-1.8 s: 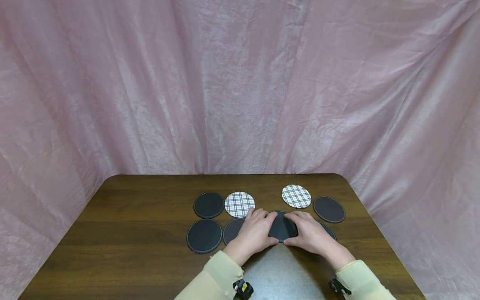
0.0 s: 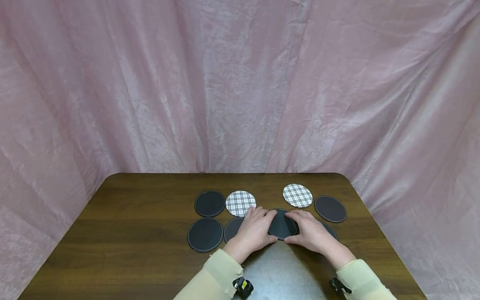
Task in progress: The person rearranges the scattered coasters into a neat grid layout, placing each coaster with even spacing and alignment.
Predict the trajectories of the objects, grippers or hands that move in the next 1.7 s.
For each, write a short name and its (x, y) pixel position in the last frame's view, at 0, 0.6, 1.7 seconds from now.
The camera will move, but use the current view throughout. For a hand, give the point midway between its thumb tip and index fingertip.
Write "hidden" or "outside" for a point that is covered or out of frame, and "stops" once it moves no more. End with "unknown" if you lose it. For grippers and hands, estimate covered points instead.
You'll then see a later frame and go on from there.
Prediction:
left hand: (273, 225) (272, 224) (257, 205)

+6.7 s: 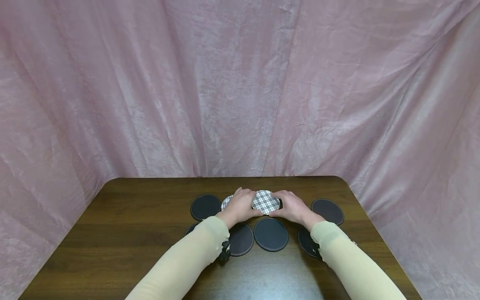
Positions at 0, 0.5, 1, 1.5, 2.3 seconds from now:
left hand: (257, 203) (258, 205) (257, 205) (255, 204) (246, 210)

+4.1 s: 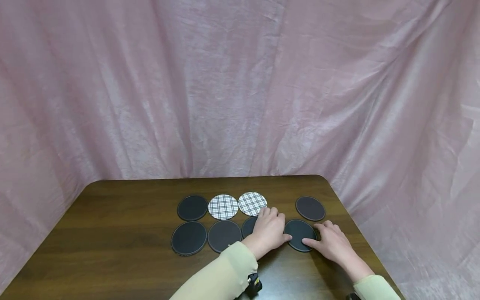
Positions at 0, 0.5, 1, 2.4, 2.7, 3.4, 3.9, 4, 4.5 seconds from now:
dark green round leather coaster: (300, 236) (300, 236) (301, 236) (303, 235) (304, 237) (296, 234) (275, 229) (270, 228) (244, 228)
left hand: (283, 229) (284, 230) (285, 231) (287, 232) (288, 235) (282, 233) (261, 228) (256, 227) (232, 229)
right hand: (305, 232) (303, 233) (302, 234) (305, 232) (306, 230) (297, 229) (276, 223) (271, 223) (246, 221)

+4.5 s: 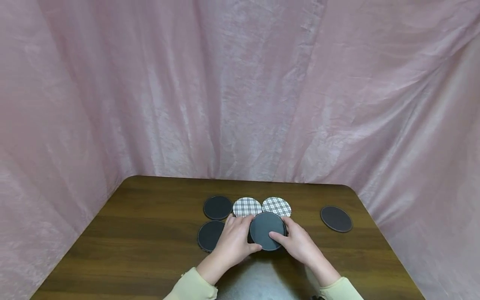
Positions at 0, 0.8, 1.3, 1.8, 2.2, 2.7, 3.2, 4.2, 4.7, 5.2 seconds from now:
dark green round leather coaster: (268, 231) (233, 229) (217, 227) (200, 222) (189, 219) (179, 221) (175, 228) (175, 232) (175, 231) (179, 229)
left hand: (255, 231) (221, 233) (206, 231) (189, 226) (178, 223) (168, 225) (164, 230) (167, 235) (170, 234) (173, 231)
right hand: (270, 224) (238, 220) (222, 217) (206, 212) (197, 211) (187, 219) (184, 225) (184, 231) (187, 237) (187, 243)

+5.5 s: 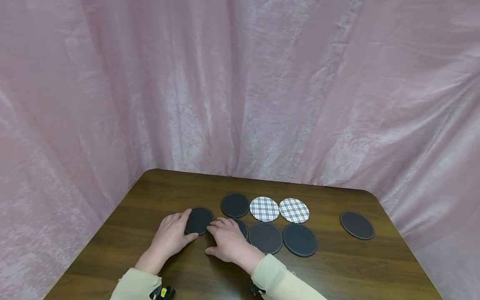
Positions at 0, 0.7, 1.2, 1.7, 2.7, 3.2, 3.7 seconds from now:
dark green round leather coaster: (199, 222) (202, 214) (203, 208) stops
left hand: (192, 222) (196, 213) (197, 207) (198, 204) (209, 206) (225, 213) (244, 215)
right hand: (205, 239) (207, 234) (208, 236) (207, 234) (220, 234) (246, 231) (263, 228)

